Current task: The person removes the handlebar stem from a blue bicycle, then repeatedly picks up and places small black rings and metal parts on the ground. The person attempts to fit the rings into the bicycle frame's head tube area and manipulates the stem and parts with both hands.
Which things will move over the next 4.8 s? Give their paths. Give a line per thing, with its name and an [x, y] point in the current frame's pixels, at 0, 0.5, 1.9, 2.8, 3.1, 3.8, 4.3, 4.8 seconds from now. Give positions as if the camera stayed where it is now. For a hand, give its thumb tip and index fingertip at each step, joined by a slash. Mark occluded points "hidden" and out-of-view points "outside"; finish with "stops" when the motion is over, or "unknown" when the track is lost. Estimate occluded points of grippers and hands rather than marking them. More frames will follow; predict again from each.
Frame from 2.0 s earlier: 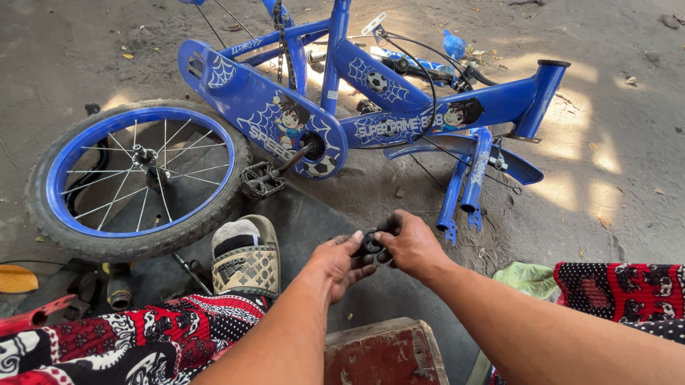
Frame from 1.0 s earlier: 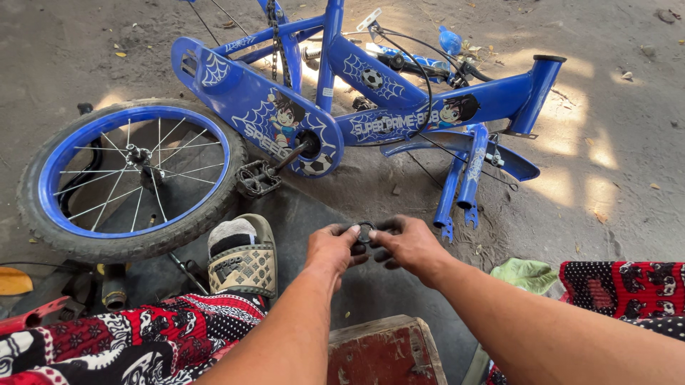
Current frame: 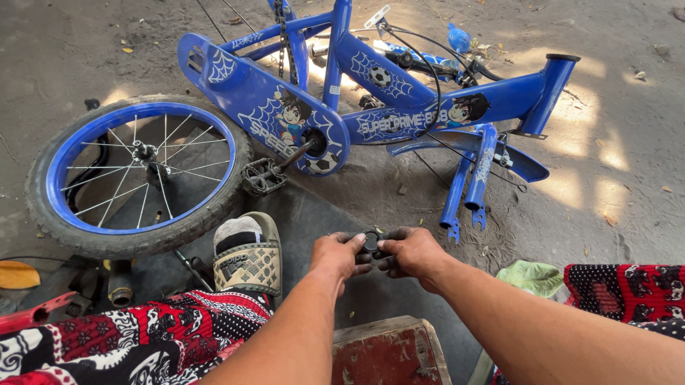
black headset cup ring: [370, 244] [369, 243] [364, 266] stops
black headset cup ring: [563, 57] [563, 57] [563, 57] [563, 57] [563, 57] [563, 57] [563, 57] [531, 49]
thin metal bearing ring: [370, 240] [370, 240] [367, 239] [422, 179] [460, 149] [496, 132] [504, 120] [548, 79]
left hand: [362, 235]/[358, 238] [361, 236]/[358, 239] [362, 232]/[360, 233] [414, 168]/[415, 175] [456, 134]/[460, 144] [493, 136]/[492, 137] [499, 98]/[491, 107] [534, 70]/[504, 52]
right hand: [381, 243]/[380, 241] [381, 244]/[380, 243] [375, 240]/[375, 242] [434, 178]/[429, 183] [472, 149]/[464, 150] [507, 135]/[496, 131] [521, 108]/[513, 115] [563, 81]/[552, 89]

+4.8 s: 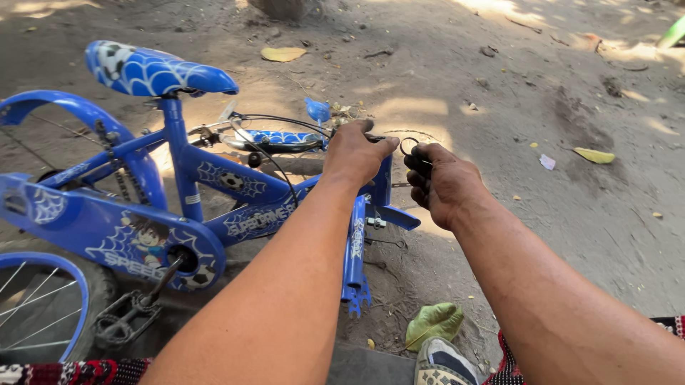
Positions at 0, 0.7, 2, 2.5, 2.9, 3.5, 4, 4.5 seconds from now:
black headset cup ring: [376, 139] [348, 170] [288, 231] [290, 240] [293, 241] [293, 242] [287, 241] [288, 255]
thin metal bearing ring: [410, 147] [372, 159] [306, 206] [304, 212] [307, 215] [305, 220] [298, 222] hidden
left hand: [396, 141]/[368, 124] [359, 172]/[357, 145] [292, 206]/[302, 185] [290, 204]/[299, 190] [294, 210]/[303, 194] [288, 209]/[300, 202] [281, 216]/[295, 205] [287, 230]/[298, 217]
right hand: [423, 147]/[417, 154] [382, 154]/[379, 160] [310, 208]/[323, 200] [308, 202]/[312, 206] [306, 208]/[315, 213] [307, 214]/[312, 218] [317, 219]/[317, 214] [307, 238]/[316, 230]

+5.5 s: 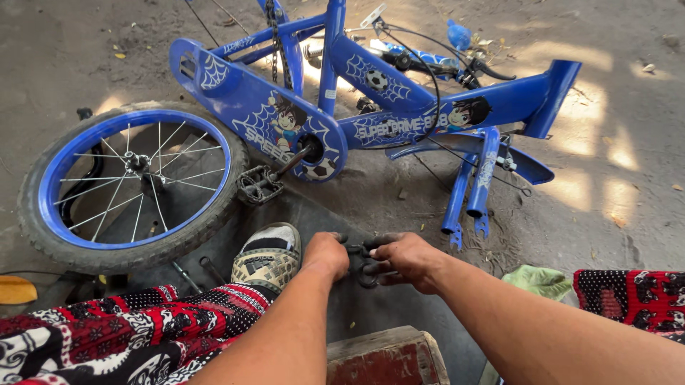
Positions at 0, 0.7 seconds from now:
left hand: [337, 256]/[343, 238] [318, 222]/[325, 218]
right hand: [373, 252]/[364, 248] [372, 216]/[366, 218]

